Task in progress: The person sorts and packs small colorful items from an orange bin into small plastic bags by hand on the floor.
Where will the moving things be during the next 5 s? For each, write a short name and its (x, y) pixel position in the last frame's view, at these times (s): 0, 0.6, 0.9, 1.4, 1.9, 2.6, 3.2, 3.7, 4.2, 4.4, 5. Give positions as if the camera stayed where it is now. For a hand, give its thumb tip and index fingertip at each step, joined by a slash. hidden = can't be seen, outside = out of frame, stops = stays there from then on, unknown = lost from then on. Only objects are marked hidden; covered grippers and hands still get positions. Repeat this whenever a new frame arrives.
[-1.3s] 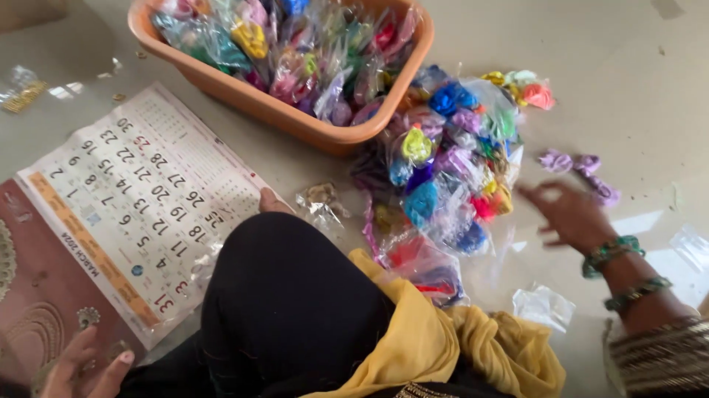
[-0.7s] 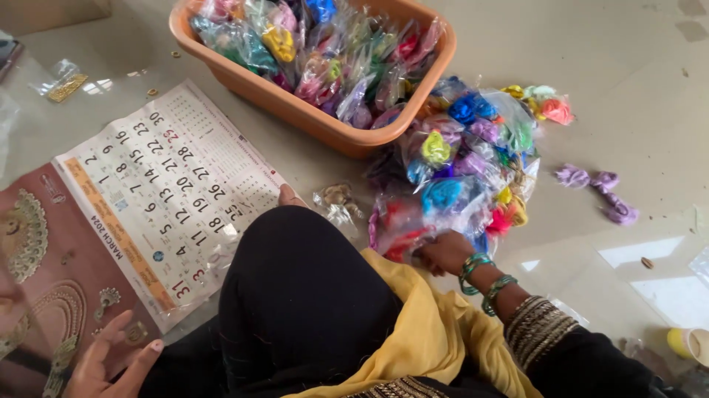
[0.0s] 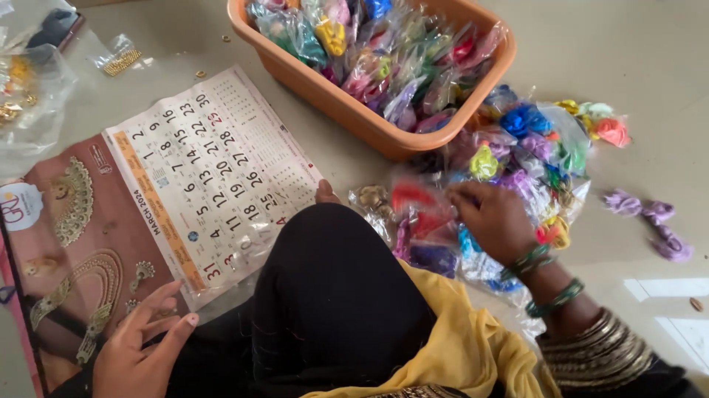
small clear bag of red thread: (415, 199) (325, 155) (336, 162) stops
small clear bag of beige-gold thread: (372, 202) (372, 202) (372, 202) (391, 203) (344, 212) (294, 210) (275, 252) (362, 173) (384, 195) (395, 205) (395, 205)
left hand: (193, 314)/(176, 284) (239, 313)/(229, 285) (248, 283)/(244, 260) (241, 270)/(240, 247) (323, 217)/(328, 202) (276, 228)/(282, 212) (259, 281)/(258, 254) (240, 286)/(237, 259) (267, 304)/(273, 282) (287, 313)/(296, 293) (293, 328)/(295, 309)
right hand: (450, 200)/(445, 193) (366, 183)/(359, 165) (383, 216)/(392, 172) (399, 197)/(395, 188) (411, 182)/(400, 175) (299, 223)/(284, 206) (274, 221)/(260, 207) (359, 185)/(355, 175) (392, 218)/(396, 205) (522, 159)/(537, 146) (473, 206)/(505, 192)

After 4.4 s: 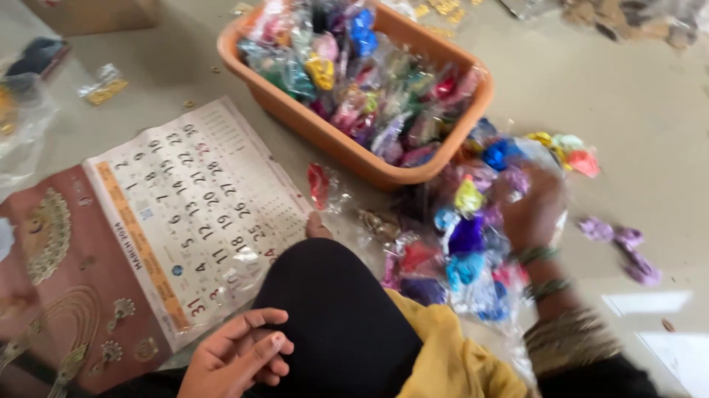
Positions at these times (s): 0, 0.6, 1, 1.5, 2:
bunch of bagged multicolored thread skeins: (493, 216) (501, 210) (508, 217) (482, 222) (483, 216)
left hand: (272, 340)/(281, 318) (277, 355)/(279, 335) (295, 367)/(298, 348) (318, 378)/(324, 371) (309, 371)/(315, 363)
right hand: (496, 184)/(510, 172) (453, 228)/(482, 214) (454, 243)/(479, 221) (523, 188)/(528, 180) (497, 210)/(511, 211)

